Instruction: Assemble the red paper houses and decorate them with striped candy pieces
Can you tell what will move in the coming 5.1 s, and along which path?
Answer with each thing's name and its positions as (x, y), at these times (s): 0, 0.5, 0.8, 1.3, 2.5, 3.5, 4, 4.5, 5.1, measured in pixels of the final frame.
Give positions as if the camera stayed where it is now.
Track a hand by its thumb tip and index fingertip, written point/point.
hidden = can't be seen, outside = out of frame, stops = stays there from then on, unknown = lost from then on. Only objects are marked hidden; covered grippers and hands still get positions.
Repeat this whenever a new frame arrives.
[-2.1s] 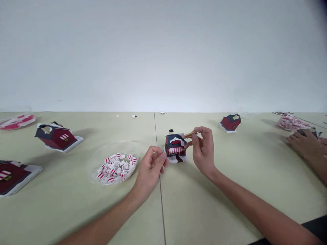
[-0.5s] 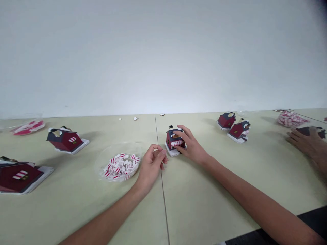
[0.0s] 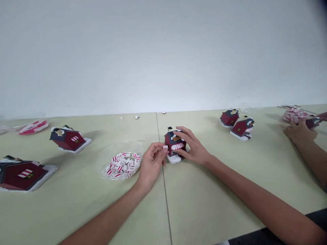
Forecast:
red paper house: (175, 144) (174, 148) (173, 149) (174, 149) (174, 149) (174, 150) (175, 150) (176, 167) outside
red and white striped candy piece: (166, 147) (165, 147) (164, 148) (165, 150) (165, 149) (166, 150) (169, 149) (175, 163) outside
left hand: (168, 148)/(166, 147) (167, 147)/(167, 152) (166, 147)/(164, 150) (165, 147)/(165, 149) (165, 147)/(164, 149) (166, 147)/(164, 148) (168, 147)/(163, 145) (178, 165)/(174, 141) outside/(113, 215)
right hand: (176, 150)/(174, 134) (176, 153)/(173, 134) (175, 155)/(170, 136) (175, 154)/(174, 134) (175, 156)/(173, 136) (175, 157)/(173, 137) (177, 157)/(178, 133) (186, 168)/(176, 142) (205, 183)/(197, 157)

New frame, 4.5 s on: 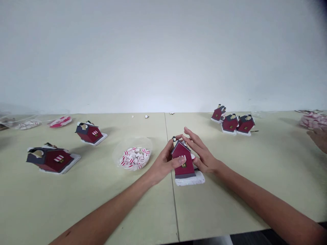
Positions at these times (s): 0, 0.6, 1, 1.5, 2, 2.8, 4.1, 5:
red paper house: (184, 162) (148, 198) (1, 202) outside stops
red paper house: (230, 123) (230, 123) (230, 123) (230, 123) (230, 123) (216, 131) (194, 141) (190, 145)
red and white striped candy piece: (182, 159) (148, 217) (78, 206) outside outside (1, 190) stops
left hand: (186, 159)/(182, 139) outside/(134, 191) outside outside (72, 185)/(64, 167) (137, 155)/(140, 154) (186, 144)/(182, 143) (186, 147)/(182, 146)
right hand: (193, 163)/(184, 139) (211, 179)/(203, 155) (246, 166)/(240, 154) (250, 138)/(253, 130) (241, 125)/(253, 115) (213, 130)/(222, 121) (193, 145)/(194, 128) (185, 156)/(189, 129)

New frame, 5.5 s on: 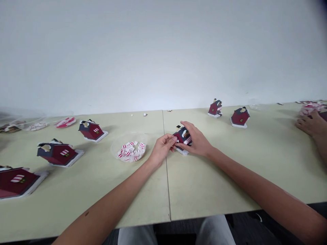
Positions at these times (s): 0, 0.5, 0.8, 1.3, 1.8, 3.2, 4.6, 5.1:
red paper house: (183, 137) (183, 137) (183, 137) (182, 137) (181, 138) (181, 142) (6, 212) (22, 192)
red and white striped candy piece: (176, 140) (177, 140) (176, 139) (176, 140) (176, 141) (181, 147) hidden hidden
left hand: (178, 138)/(177, 141) (181, 141)/(179, 140) (179, 139)/(177, 140) (179, 140)/(176, 140) (178, 139)/(173, 140) (183, 148)/(182, 129) (7, 207)/outside (34, 182)/(26, 166)
right hand: (177, 145)/(180, 122) (180, 141)/(181, 122) (177, 144)/(181, 121) (176, 144)/(180, 121) (176, 145)/(180, 122) (181, 153)/(179, 124) (235, 120)/(242, 111) (219, 119)/(218, 110)

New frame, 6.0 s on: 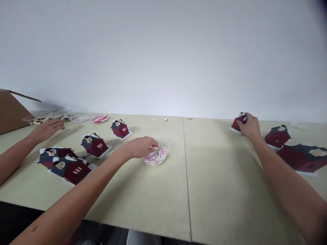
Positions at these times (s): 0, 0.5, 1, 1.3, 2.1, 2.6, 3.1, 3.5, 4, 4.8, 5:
red paper house: (239, 123) (228, 135) (215, 141) (217, 144) (213, 148) stops
red and white striped candy piece: hidden hidden (196, 144) (199, 145) (200, 147) (202, 149) (202, 149) stops
left hand: (153, 149)/(157, 150) (150, 154)/(152, 155) (197, 141)/(197, 145) (202, 141)/(199, 145) (204, 146)/(201, 146) (204, 147)/(201, 147) (206, 146)/(201, 148) (208, 146)/(202, 148) (208, 149)/(202, 147) (208, 152)/(202, 146) (208, 153)/(203, 147)
right hand: (237, 121)/(246, 113) (223, 133)/(232, 122) (214, 142)/(218, 127) (221, 139)/(219, 130) (217, 144)/(211, 134) (216, 145)/(211, 136) (216, 145)/(211, 137) (216, 146)/(211, 137) (213, 150)/(211, 136) (212, 157)/(215, 140) (213, 155)/(214, 140)

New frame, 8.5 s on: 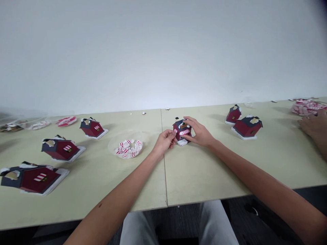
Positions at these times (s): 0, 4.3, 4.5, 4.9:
red paper house: (182, 131) (87, 146) stops
red paper house: hidden hidden (256, 145) (178, 137)
red and white striped candy piece: (175, 131) (92, 144) stops
left hand: (178, 132)/(176, 135) (133, 146)/(135, 147) (134, 144)/(133, 145) (157, 126)/(161, 125)

